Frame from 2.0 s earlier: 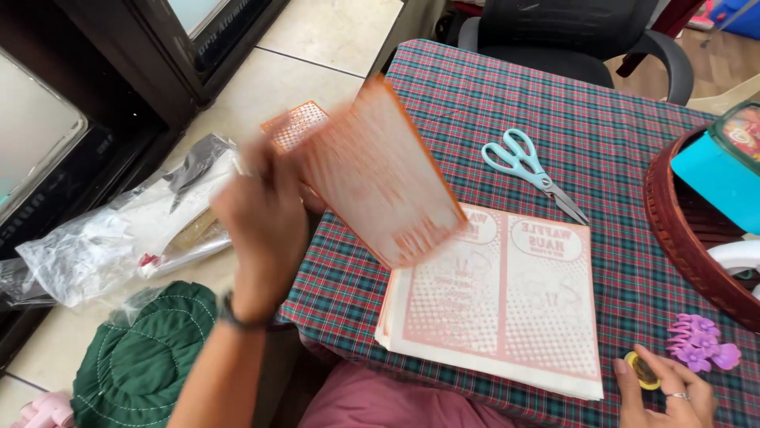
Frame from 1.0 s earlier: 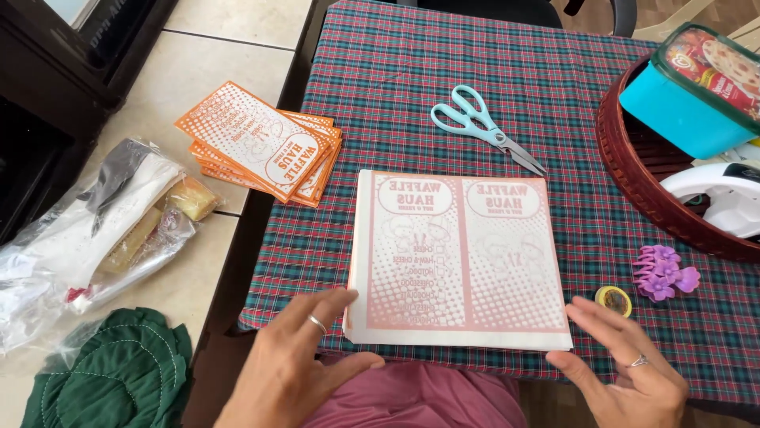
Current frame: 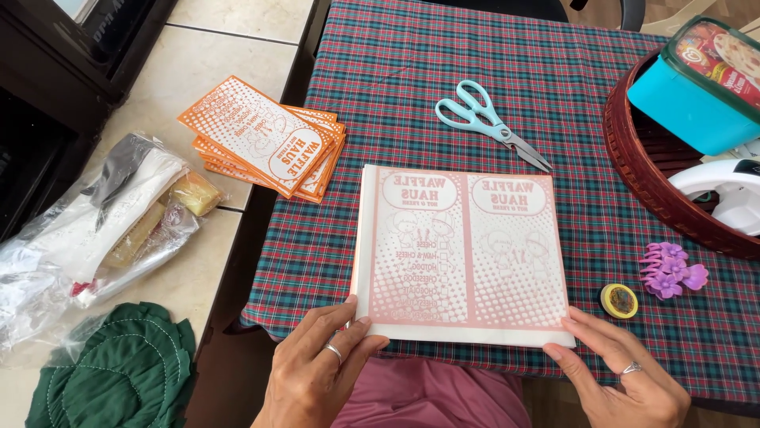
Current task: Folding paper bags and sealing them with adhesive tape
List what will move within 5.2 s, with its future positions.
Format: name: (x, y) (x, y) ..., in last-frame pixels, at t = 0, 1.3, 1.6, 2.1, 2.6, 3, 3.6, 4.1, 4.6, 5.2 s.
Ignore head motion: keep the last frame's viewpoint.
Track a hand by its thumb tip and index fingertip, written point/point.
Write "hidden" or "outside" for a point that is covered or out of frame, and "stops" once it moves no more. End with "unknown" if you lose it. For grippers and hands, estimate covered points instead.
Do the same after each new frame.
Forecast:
left hand: (385, 338)/(365, 325) (379, 333)/(365, 320) (379, 330)/(367, 317) (379, 332)/(366, 319) (378, 332)/(367, 318) (379, 334)/(366, 317) (377, 337)/(368, 319) (375, 322)/(367, 316) (377, 332)/(365, 315) (379, 335)/(369, 322)
right hand: (549, 343)/(564, 317) (552, 344)/(562, 325) (554, 339)/(561, 325) (466, 344)/(474, 328) (466, 344)/(470, 327) (467, 344)/(470, 324) (469, 344)/(471, 324) (459, 345)/(466, 327) (463, 328)/(466, 323) (461, 333)/(466, 328)

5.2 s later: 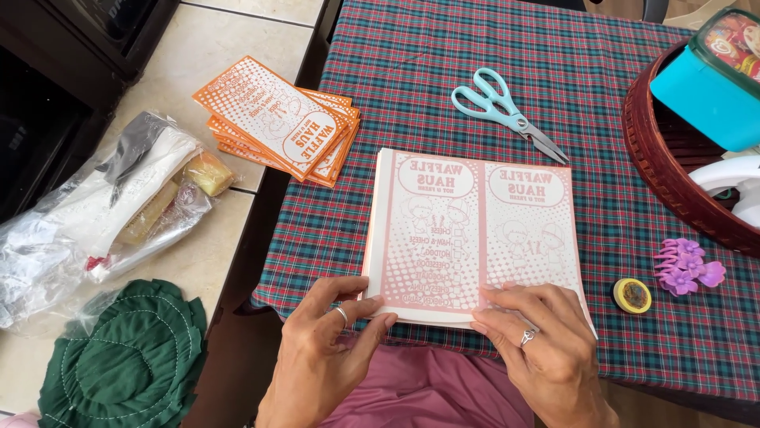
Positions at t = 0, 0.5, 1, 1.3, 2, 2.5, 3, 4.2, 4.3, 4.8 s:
left hand: (390, 319)/(381, 304) (390, 320)/(379, 305) (383, 303)/(374, 298) (395, 332)/(377, 301) (382, 320)/(371, 307) (385, 298)/(375, 302) (383, 293)/(368, 305) (378, 292)/(399, 290) (407, 323)/(416, 304) (424, 349)/(444, 302)
right hand: (472, 320)/(478, 314) (471, 324)/(478, 316) (472, 317)/(477, 316) (470, 314)/(476, 311) (470, 317)/(476, 312) (471, 311)/(481, 309) (472, 307)/(485, 309) (472, 306)/(487, 303) (473, 306)/(488, 305) (475, 305)/(500, 307)

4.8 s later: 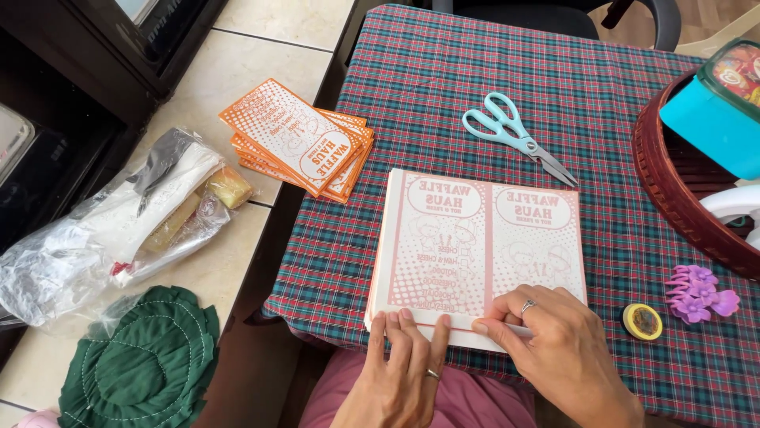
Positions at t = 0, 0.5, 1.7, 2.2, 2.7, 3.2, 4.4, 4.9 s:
small round yellow tape roll: (642, 321) (642, 321) (642, 321) (642, 321) (637, 318) (549, 344) (502, 337) (438, 325)
left hand: (425, 364)/(447, 318) (431, 349)/(489, 324) (438, 342)/(518, 329) (435, 340)/(519, 329) (442, 349)/(515, 326) (445, 351)/(512, 328) (443, 363)/(438, 323) (444, 363)/(445, 320)
right hand: (478, 323)/(502, 326) (499, 331)/(506, 326) (548, 334)/(555, 332) (564, 335)/(577, 322) (611, 329)/(630, 319) (531, 362)/(537, 347) (483, 357)/(490, 332) (429, 336)/(438, 309)

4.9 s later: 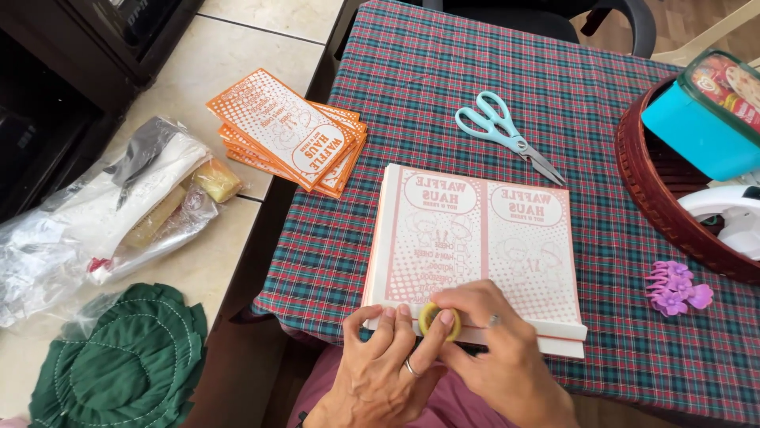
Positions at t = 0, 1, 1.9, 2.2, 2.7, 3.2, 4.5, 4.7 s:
small round yellow tape roll: (439, 321) (352, 282) (328, 272) stops
unfolded Waffle Haus printed paper sheet: (482, 250) (482, 253) (482, 253) (482, 253) (495, 267) (466, 249) (469, 228) (469, 229)
left hand: (443, 359)/(445, 316) (356, 296)/(352, 282) (390, 317)/(386, 322) (389, 319)/(369, 344) (430, 333)/(410, 329) (453, 342)/(460, 325) (529, 317)/(504, 316) (529, 313)/(502, 313)
right hand: (429, 333)/(440, 306) (480, 340)/(475, 323) (475, 338)/(468, 321) (470, 334)/(466, 323) (466, 321)/(458, 325) (538, 320)/(529, 309) (559, 333)/(557, 328) (557, 327)/(555, 327)

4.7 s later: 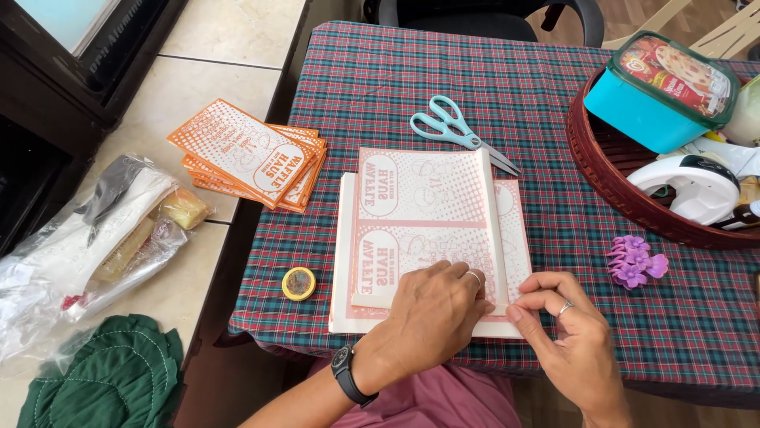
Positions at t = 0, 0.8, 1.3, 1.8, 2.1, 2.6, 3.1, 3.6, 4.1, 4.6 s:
left hand: (490, 300)/(465, 302) (488, 299)/(465, 297) (483, 299)/(472, 292) (418, 309)/(397, 304) (377, 304)/(362, 306) (368, 301)/(354, 308) (369, 302)/(358, 307) (369, 303)/(362, 302) (355, 308)/(380, 296) (360, 340)/(371, 316)
right hand: (514, 310)/(514, 310) (507, 311)/(513, 311) (527, 328)/(513, 327) (467, 363)/(467, 320) (465, 357)/(465, 318) (462, 347)/(464, 315) (467, 336)/(466, 315) (485, 334)/(462, 313) (471, 331)/(464, 314) (473, 343)/(448, 316)

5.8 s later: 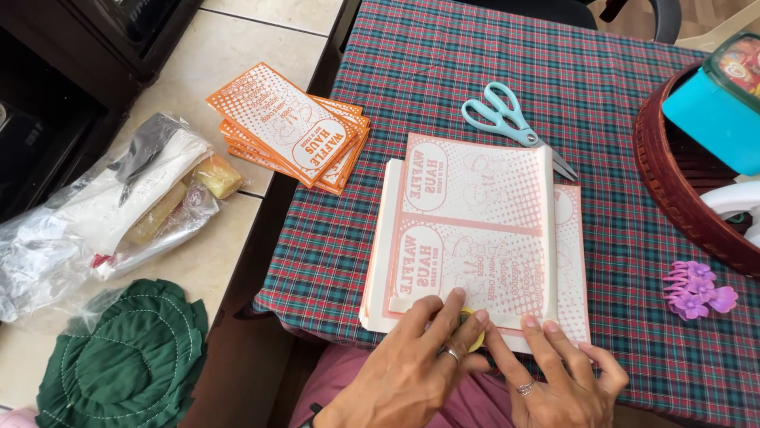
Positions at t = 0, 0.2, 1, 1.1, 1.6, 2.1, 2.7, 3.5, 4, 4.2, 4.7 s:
small round yellow tape roll: (470, 331) (431, 311) (485, 314) (492, 314) (424, 295) (363, 283) (516, 331) (612, 333) (544, 292) (586, 235) (612, 289)
unfolded Waffle Haus printed paper sheet: (474, 224) (476, 225) (469, 229) (470, 226) (473, 227) (473, 227) (478, 227) (457, 244) (459, 307) (453, 326) (444, 328)
left hand: (489, 361)/(478, 322) (419, 339)/(438, 319) (402, 321)/(406, 291) (509, 349)/(505, 316) (417, 331)/(447, 301) (372, 298)/(375, 278) (485, 352)/(479, 321) (493, 388)/(510, 353) (518, 426)/outside outside outside
right hand: (515, 366)/(490, 327) (523, 364)/(490, 324) (561, 365)/(545, 328) (566, 372)/(550, 324) (574, 381)/(547, 324) (566, 363)/(540, 321) (505, 340)/(515, 327) (584, 334)/(606, 319) (519, 308)/(535, 290) (562, 241)/(579, 230) (617, 338)/(587, 341)

